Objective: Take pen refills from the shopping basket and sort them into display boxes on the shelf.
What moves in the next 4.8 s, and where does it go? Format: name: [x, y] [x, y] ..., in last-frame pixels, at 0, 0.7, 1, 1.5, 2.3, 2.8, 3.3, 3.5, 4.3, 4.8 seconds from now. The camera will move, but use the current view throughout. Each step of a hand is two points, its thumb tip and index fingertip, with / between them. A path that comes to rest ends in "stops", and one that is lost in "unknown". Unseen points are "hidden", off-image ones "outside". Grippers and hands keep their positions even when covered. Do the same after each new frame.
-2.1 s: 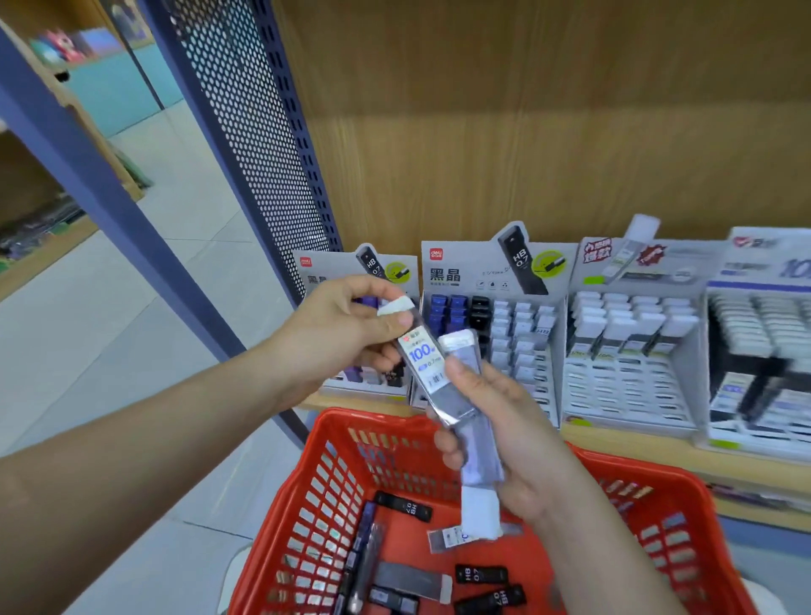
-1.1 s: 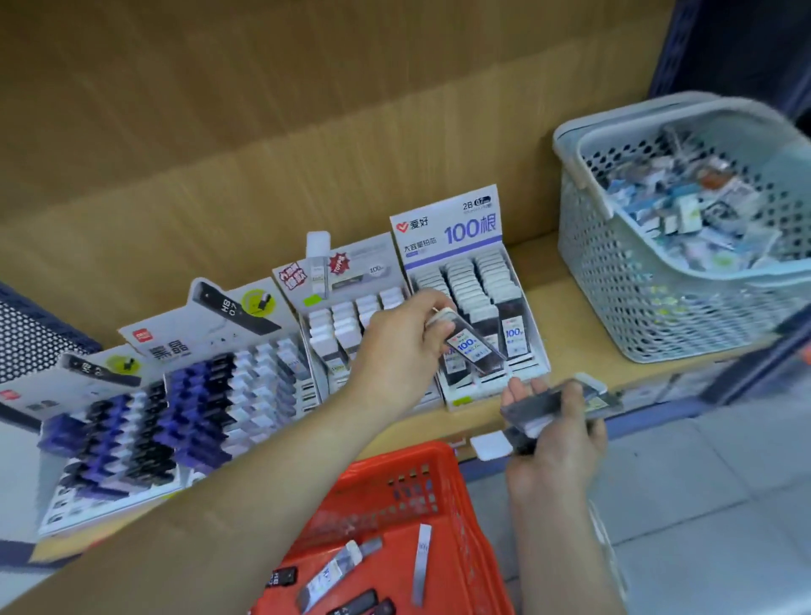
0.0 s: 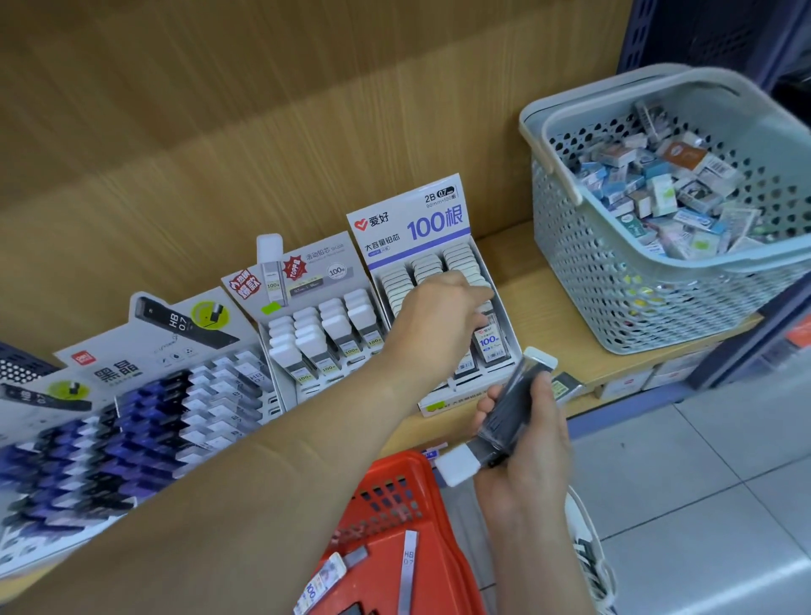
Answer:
wide lead refill case with blue 100 label: [517, 399] [428, 377] [408, 360] [442, 343] [463, 353] stops
slim white-capped lead case with green label: hidden [482, 387] [476, 405] [516, 431] [509, 412] [479, 394] [375, 418] [333, 430] [99, 498] [268, 353]
slim white-capped lead case with green label: [482, 450] [459, 473] [441, 477] [473, 446] [472, 462] [452, 459] [402, 471] [380, 473] [293, 479] [346, 442]
black HB 0.7 lead case: hidden hidden hidden hidden hidden hidden hidden hidden [310, 477] [353, 491]
left hand: [481, 308]/[484, 295] [411, 330]/[416, 311] [392, 318]/[389, 296] [435, 322]/[427, 300] [462, 327]/[470, 308] [465, 385]/[461, 354] [359, 439]/[366, 423] [328, 448]/[324, 423] [65, 494]/[70, 459] [250, 347]/[260, 322]
right hand: [534, 367]/[513, 368] [442, 376]/[438, 360] [444, 379]/[440, 372] [510, 402]/[512, 400] [495, 398]/[495, 372] [467, 365]/[451, 355] [406, 366]/[387, 382] [368, 410]/[370, 391] [277, 451]/[317, 401] [345, 412]/[332, 400]

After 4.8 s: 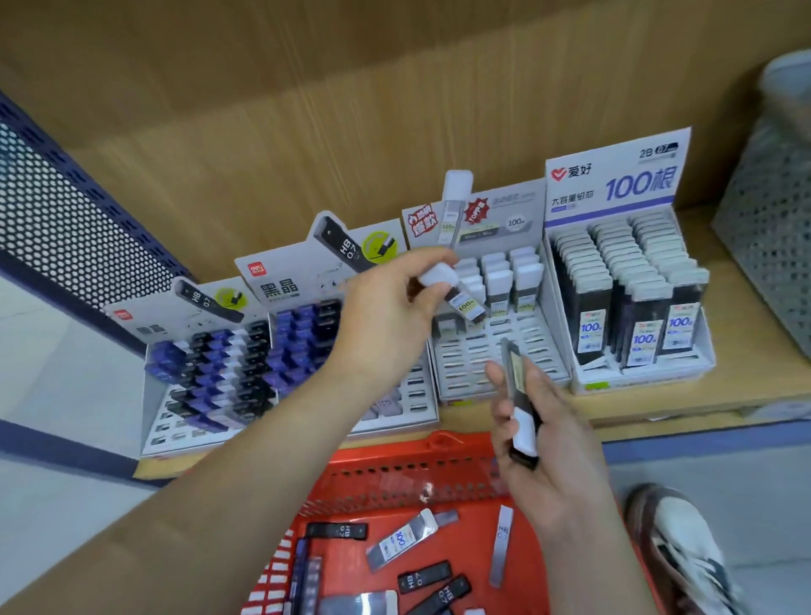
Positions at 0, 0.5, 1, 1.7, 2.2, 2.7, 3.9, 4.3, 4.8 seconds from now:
slim white-capped lead case with green label: [454, 292] [500, 300] [497, 297] [507, 299] stops
slim white-capped lead case with green label: [520, 399] [550, 405] [556, 404] [520, 373] [469, 368] [400, 361] [525, 290] [527, 294] [542, 289]
black HB 0.7 lead case: [525, 450] [564, 439] [568, 438] [541, 435] [529, 426] [511, 442] [581, 425] [566, 403] [424, 397]
left hand: [444, 281]/[459, 257] [506, 290]/[519, 265] [499, 282]/[513, 262] [518, 331]/[524, 340] [453, 382]/[444, 344] [368, 354]/[372, 331] [549, 287]/[547, 267] [545, 273]/[541, 279] [405, 408]/[420, 393]
right hand: [523, 368]/[505, 354] [565, 367]/[546, 347] [577, 366]/[556, 356] [536, 365]/[557, 366] [522, 354]/[509, 339] [473, 378]/[472, 372] [588, 367]/[567, 346] [605, 359]/[584, 338] [460, 404]/[452, 389]

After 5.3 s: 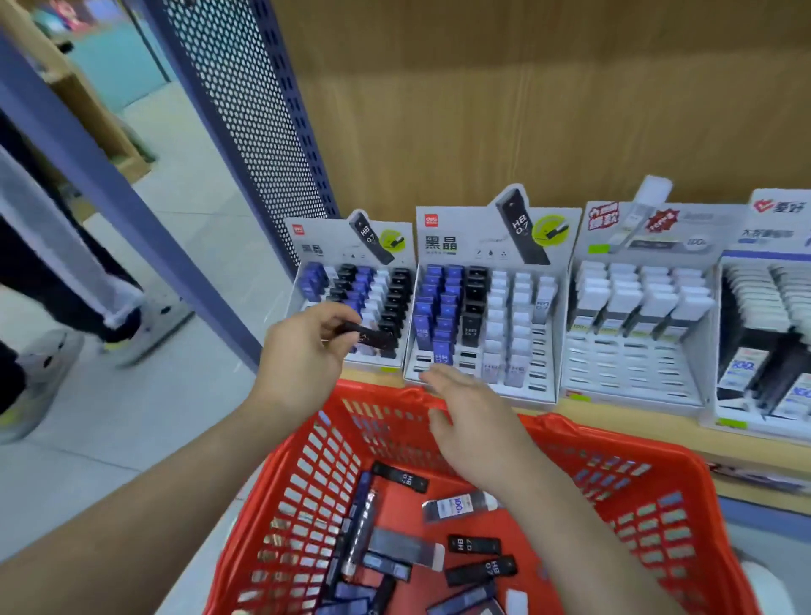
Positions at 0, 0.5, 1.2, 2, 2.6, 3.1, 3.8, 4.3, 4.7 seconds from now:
black HB 0.7 lead case: [365, 335] [291, 308] [326, 338] stops
blue HB 0.7 lead case: hidden hidden hidden hidden hidden hidden [414, 560] [437, 500] [449, 491]
blue HB 0.7 lead case: hidden hidden hidden hidden hidden hidden hidden [468, 545] [504, 547]
pale translucent HB 0.7 lead case: hidden hidden hidden hidden hidden hidden [430, 547] [516, 504] [562, 572]
black HB 0.7 lead case: hidden hidden hidden [459, 556] [467, 547] [463, 596] [465, 571] [532, 533] [583, 540]
left hand: [352, 333]/[360, 322] [269, 301]/[284, 293] [311, 336]/[329, 327] [363, 527]/[373, 516] [369, 594]/[387, 562] [340, 612]/[359, 587] [446, 569]/[447, 556] [476, 513]/[457, 485] [496, 504]/[473, 469]
right hand: [433, 401]/[414, 362] [378, 403]/[359, 356] [381, 403]/[363, 361] [469, 568]/[445, 504] outside/[466, 543] outside/[470, 582] [427, 515]/[428, 540] [494, 479]/[485, 483] [495, 512]/[471, 501]

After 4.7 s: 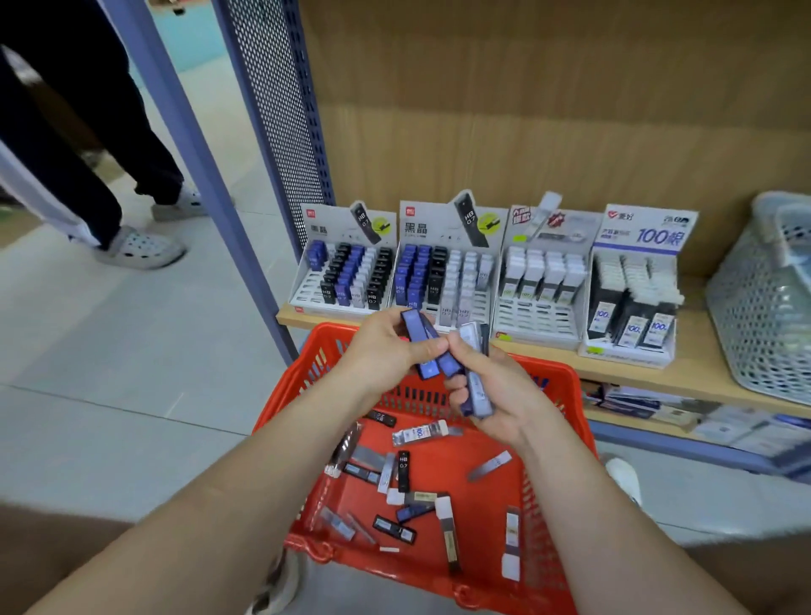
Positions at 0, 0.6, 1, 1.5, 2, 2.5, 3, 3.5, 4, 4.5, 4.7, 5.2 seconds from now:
blue HB 0.7 lead case: [419, 342] [378, 295] [361, 278] [299, 246] [310, 259] [311, 260] [313, 251] [315, 240] stops
blue HB 0.7 lead case: [447, 361] [411, 301] [393, 290] [358, 287] [356, 283] [356, 277] [352, 257] [335, 262] [308, 242] [309, 266] stops
blue HB 0.7 lead case: hidden hidden hidden [359, 317] [360, 313] [360, 310] [358, 289] [372, 302] [361, 301] [358, 290] stops
pale translucent HB 0.7 lead case: [475, 370] [431, 302] [406, 296] [369, 295] [368, 292] [370, 291] [371, 280] [378, 282] [374, 290] [370, 290] stops
black HB 0.7 lead case: [484, 345] [440, 281] [416, 274] [376, 272] [371, 265] [377, 263] [388, 255] [388, 255] [386, 259] [384, 264] stops
left hand: [445, 345]/[433, 331] [395, 300]/[392, 280] [356, 299]/[372, 288] [288, 234]/[292, 240] [292, 253]/[305, 256] [292, 253]/[303, 255] [351, 257]/[342, 257] [325, 270]/[324, 256] [297, 234]/[303, 231] [298, 253]/[307, 257] stops
right hand: [443, 338]/[431, 345] [396, 283]/[399, 287] [372, 281]/[377, 281] [342, 272]/[347, 286] [341, 270]/[342, 285] [348, 268]/[341, 277] [348, 250]/[345, 253] [351, 267]/[355, 264] [349, 279]/[351, 267] [345, 271]/[344, 263] stops

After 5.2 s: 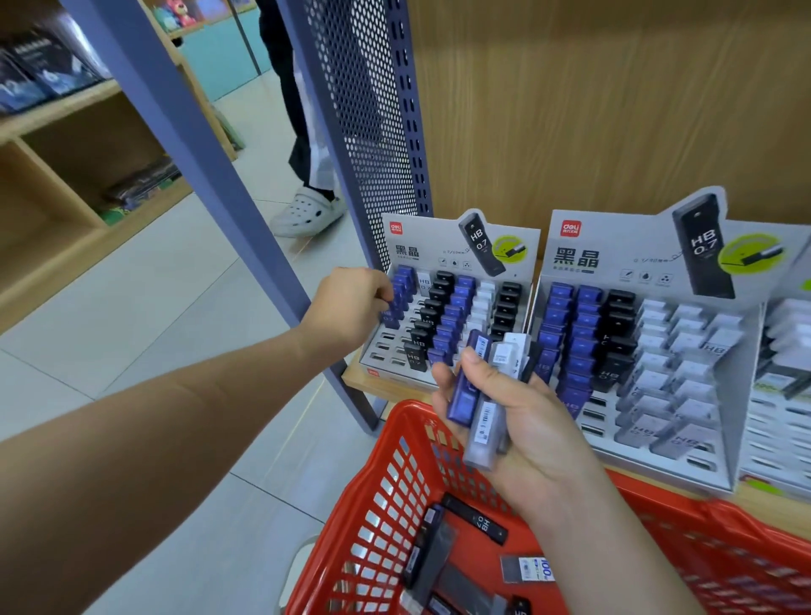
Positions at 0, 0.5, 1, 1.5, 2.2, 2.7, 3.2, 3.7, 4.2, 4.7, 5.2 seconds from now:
blue HB 0.7 lead case: [469, 380] [484, 362] [441, 338] [427, 325] [381, 319] stops
pale translucent HB 0.7 lead case: [492, 408] [503, 398] [513, 404] [494, 414] [494, 375] [473, 371] [480, 320] [721, 339] [746, 357] [719, 359] [705, 363]
pale translucent HB 0.7 lead case: [514, 361] [531, 355] [529, 351] [512, 365] [511, 343] [493, 354] [552, 343] outside outside outside outside
black HB 0.7 lead case: [530, 364] [552, 357] [550, 348] [530, 365] [517, 390] [509, 392] [576, 382] outside outside outside outside
left hand: [374, 298]/[383, 299] [493, 364]/[483, 348] [424, 342]/[432, 330] [412, 300]/[415, 292] [370, 308]/[379, 306] [368, 316]/[387, 307] [481, 294]/[500, 257] [718, 284]/[722, 280] [764, 327]/[777, 322] [753, 348]/[749, 337] [730, 342]/[741, 335]
right hand: [454, 359]/[446, 342] [475, 330]/[454, 331] [469, 343]/[467, 350] [463, 349]/[459, 362] [482, 329]/[465, 326] [466, 359]/[438, 348] [516, 338]/[478, 341] outside outside outside outside

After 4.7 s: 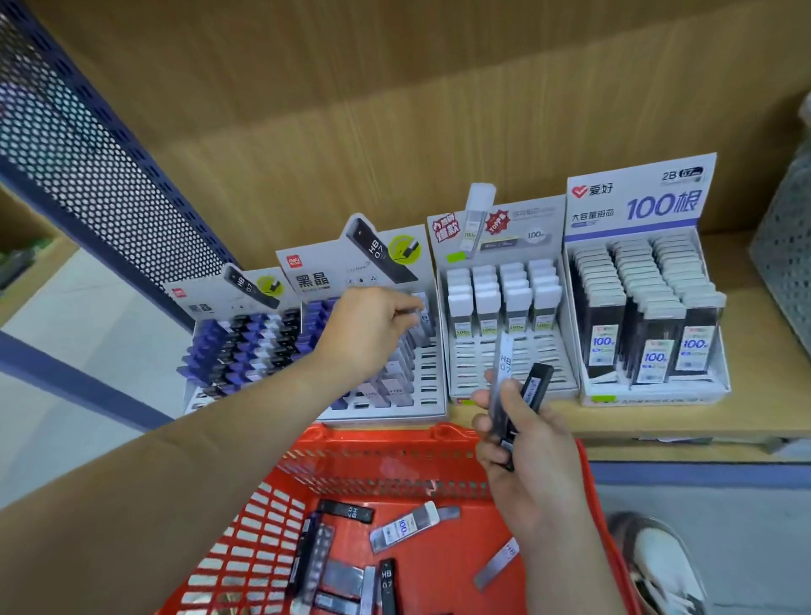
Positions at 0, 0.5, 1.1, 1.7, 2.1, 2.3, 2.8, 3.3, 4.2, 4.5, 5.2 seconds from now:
pale translucent HB 0.7 lead case: [503, 378] [492, 375] [453, 356] [422, 334] stops
black HB 0.7 lead case: [526, 408] [521, 408] [523, 384] [516, 394] [518, 399] [498, 385] [489, 376] [382, 391] [342, 367] [346, 369] [338, 369]
left hand: [415, 312]/[419, 304] [416, 310]/[427, 302] [446, 326]/[446, 320] [423, 313]/[425, 308] [424, 319]/[426, 314] [425, 316]/[429, 309] [426, 317]/[425, 314] [383, 396]/[381, 392] [347, 353]/[344, 347] [350, 351]/[353, 346] [335, 338]/[331, 334]
right hand: [499, 382]/[479, 384] [492, 379]/[483, 388] [467, 370]/[467, 368] [504, 363]/[490, 354] [512, 366]/[488, 354] [495, 366]/[480, 345] [509, 362]/[524, 348] [421, 370]/[421, 374] [387, 385]/[377, 349] [388, 387]/[375, 349] [411, 393]/[394, 384]

